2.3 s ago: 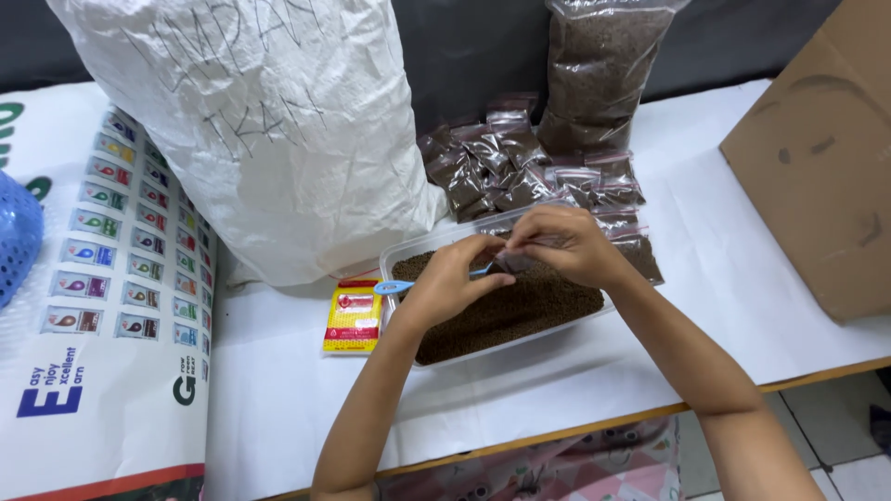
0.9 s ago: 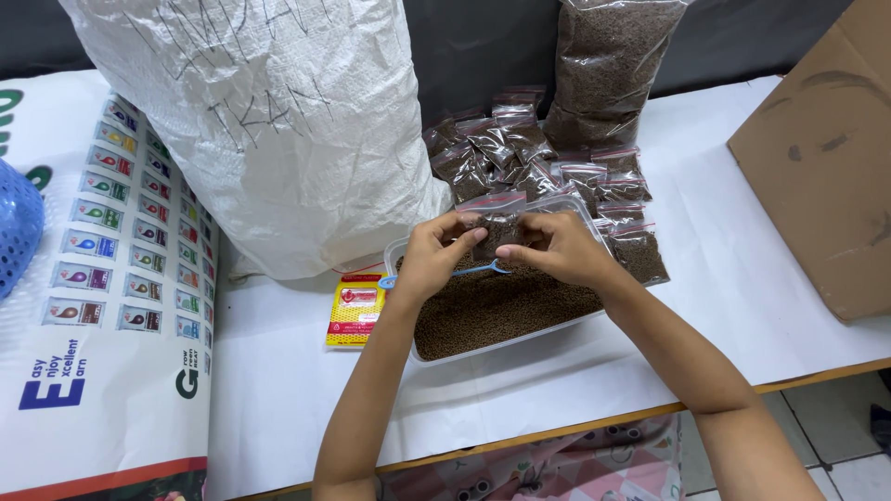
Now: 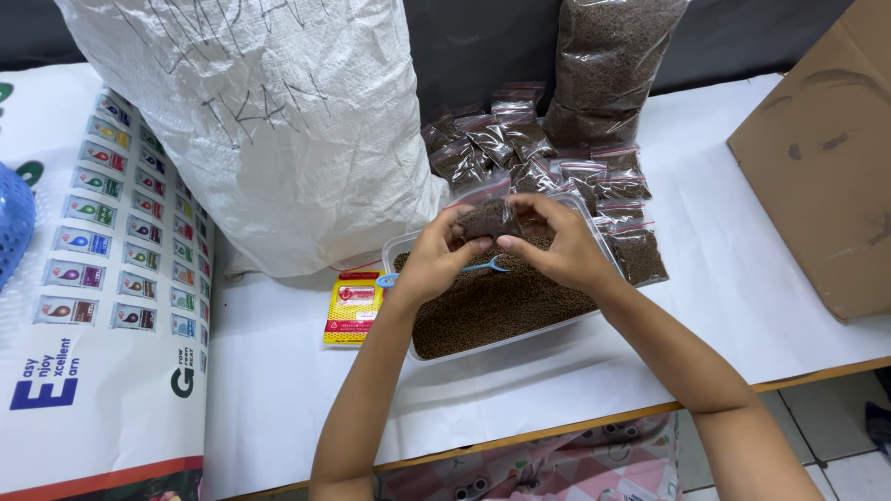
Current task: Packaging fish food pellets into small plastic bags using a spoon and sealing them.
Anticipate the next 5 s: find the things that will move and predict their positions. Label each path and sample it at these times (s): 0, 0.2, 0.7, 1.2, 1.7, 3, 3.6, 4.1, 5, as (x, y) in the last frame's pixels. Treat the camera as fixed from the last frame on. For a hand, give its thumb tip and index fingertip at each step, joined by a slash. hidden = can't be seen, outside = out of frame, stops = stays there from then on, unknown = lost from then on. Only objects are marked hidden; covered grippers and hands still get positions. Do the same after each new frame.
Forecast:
small zip bag of fish pellets: (484, 217) (492, 213) (502, 218) (500, 222) (500, 217) (498, 235) (502, 247) (504, 246) (497, 229)
left hand: (488, 243)/(484, 213) (483, 229)/(488, 215) (493, 245)/(484, 232) (487, 235)/(485, 221) (469, 219)/(477, 215) (501, 256)/(492, 230) (498, 258)/(496, 232) (498, 258)/(495, 235) (494, 244)/(489, 224)
right hand: (502, 241)/(507, 202) (513, 240)/(517, 216) (514, 232)/(519, 210) (518, 228)/(521, 211) (526, 218)/(533, 205) (507, 247)/(506, 224) (519, 250)/(516, 227) (529, 239)/(523, 222) (516, 240)/(517, 226)

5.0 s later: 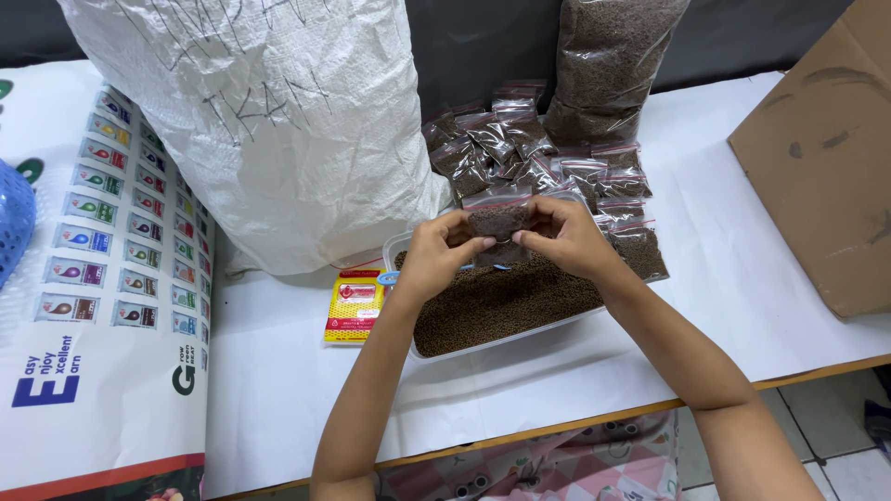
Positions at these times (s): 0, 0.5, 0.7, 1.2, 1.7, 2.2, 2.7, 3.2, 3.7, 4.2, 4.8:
left hand: (494, 242)/(489, 222) (497, 251)/(490, 239) (492, 237)/(484, 221) (476, 223)/(478, 213) (490, 235)/(487, 215) (492, 234)/(487, 221) (477, 224)/(480, 221) (497, 242)/(486, 213) (500, 245)/(491, 218) (488, 236)/(482, 219) (490, 235)/(484, 219)
right hand: (516, 238)/(517, 225) (510, 239)/(509, 218) (507, 242)/(506, 215) (509, 240)/(508, 217) (507, 239)/(508, 220) (521, 214)/(525, 207) (515, 233)/(518, 216) (510, 243)/(509, 226) (510, 237)/(505, 217) (510, 237)/(506, 218) (513, 227)/(512, 207)

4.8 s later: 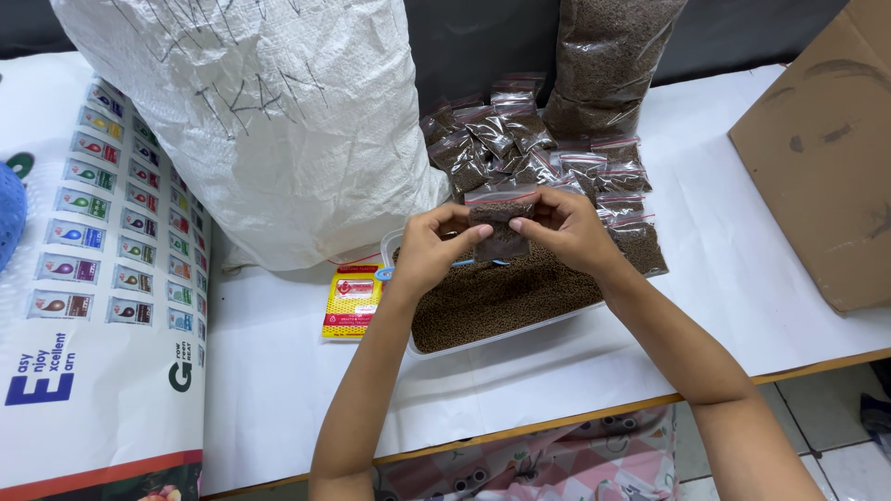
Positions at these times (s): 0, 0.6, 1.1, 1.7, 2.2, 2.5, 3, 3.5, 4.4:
small zip bag of fish pellets: (498, 227) (501, 219) (504, 218) (500, 230) (506, 227) (505, 229) (505, 229) (500, 231) (500, 260)
left hand: (489, 230)/(482, 214) (471, 217)/(473, 212) (463, 207)/(469, 210) (466, 208)/(470, 217) (499, 245)/(487, 219) (492, 245)/(485, 226) (481, 235)/(483, 229) (487, 237)/(483, 221) (497, 242)/(495, 223)
right hand: (511, 222)/(510, 202) (514, 220)/(513, 198) (517, 220)/(514, 199) (512, 233)/(507, 206) (509, 239)/(509, 207) (508, 243)/(505, 210) (507, 242)/(504, 211) (514, 239)/(509, 215) (505, 248)/(496, 231)

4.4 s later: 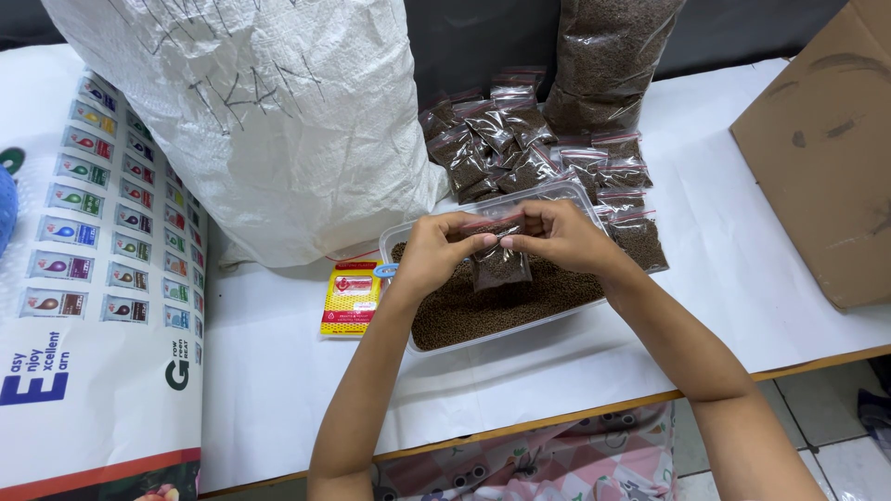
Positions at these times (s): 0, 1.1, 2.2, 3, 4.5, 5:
small zip bag of fish pellets: (500, 256) (495, 234) (507, 283) (507, 285) (502, 284) (497, 258)
left hand: (496, 238)/(494, 219) (499, 252)/(491, 248) (493, 271)/(494, 255) (494, 261)/(499, 257) (482, 258)/(485, 257) (474, 238)/(473, 233)
right hand: (505, 244)/(495, 227) (499, 254)/(498, 221) (509, 260)/(502, 249) (509, 254)/(506, 251) (509, 254)/(508, 252) (514, 232)/(510, 228)

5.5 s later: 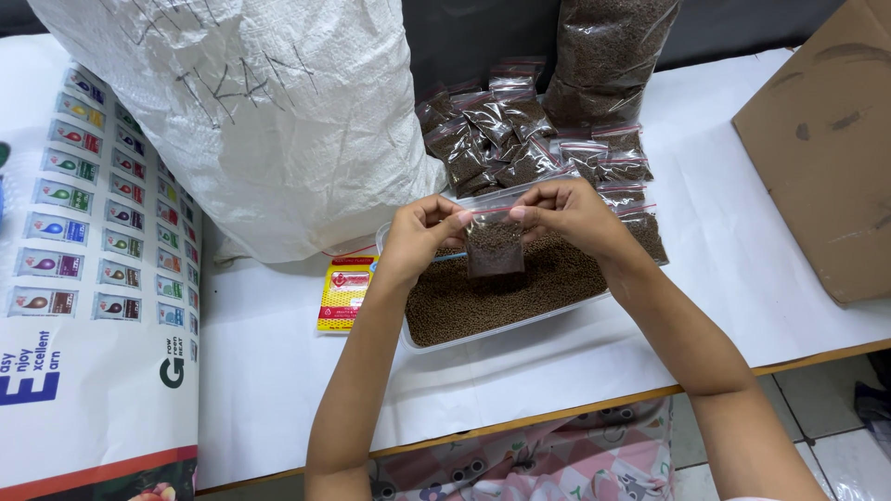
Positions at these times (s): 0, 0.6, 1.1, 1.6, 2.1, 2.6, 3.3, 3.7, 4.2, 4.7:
small zip bag of fish pellets: (494, 241) (492, 235) (495, 229) (495, 232) (493, 231) (495, 217) (495, 210) (495, 214) (497, 229) (497, 227)
left hand: (469, 216)/(467, 214) (491, 247)/(484, 228) (500, 232)/(490, 230) (494, 234)/(481, 241) (494, 230)/(479, 242) (497, 242)/(478, 245) (496, 244)/(477, 241) (494, 242)/(478, 240) (490, 235)/(476, 237) (480, 220)/(481, 227)
right hand: (515, 214)/(512, 210) (509, 219)/(505, 209) (512, 243)/(510, 231) (501, 232)/(502, 229) (501, 234)/(502, 230) (504, 247)/(500, 226) (507, 250)/(500, 214) (513, 242)/(506, 217) (512, 237)/(513, 224) (501, 230)/(514, 223)

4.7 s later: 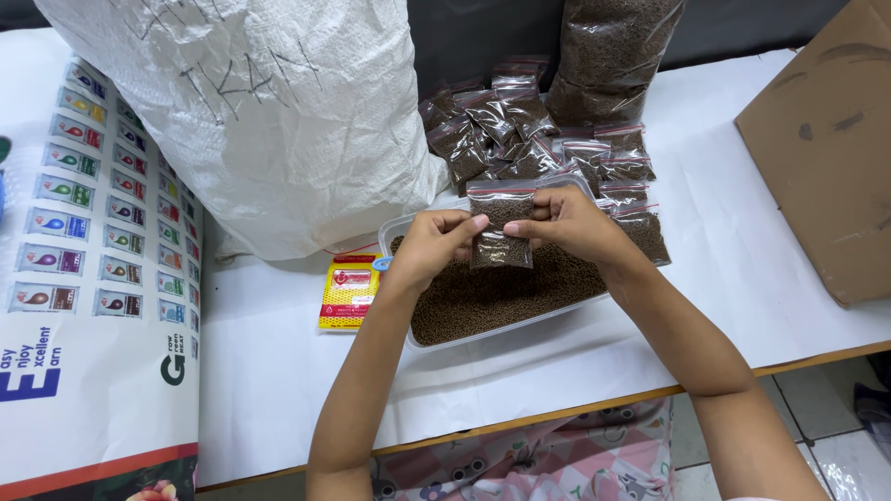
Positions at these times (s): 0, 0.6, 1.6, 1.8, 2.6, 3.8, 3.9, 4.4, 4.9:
small zip bag of fish pellets: (500, 225) (505, 229) (506, 244) (508, 243) (503, 251) (499, 239) (501, 239) (642, 183) (627, 207)
left hand: (482, 218)/(483, 225) (473, 211)/(477, 214) (494, 225)/(490, 224) (484, 216)/(483, 227) (495, 242)/(489, 231) (495, 245)/(484, 241) (502, 242)/(492, 234) (490, 220)/(488, 226) (491, 220)/(488, 224)
right hand: (503, 229)/(517, 222) (504, 232)/(517, 222) (502, 244)/(502, 227) (503, 245)/(504, 229) (503, 244)/(509, 243) (500, 243)/(504, 228) (503, 231)/(506, 221) (641, 181)/(645, 164) (598, 221)/(615, 187)

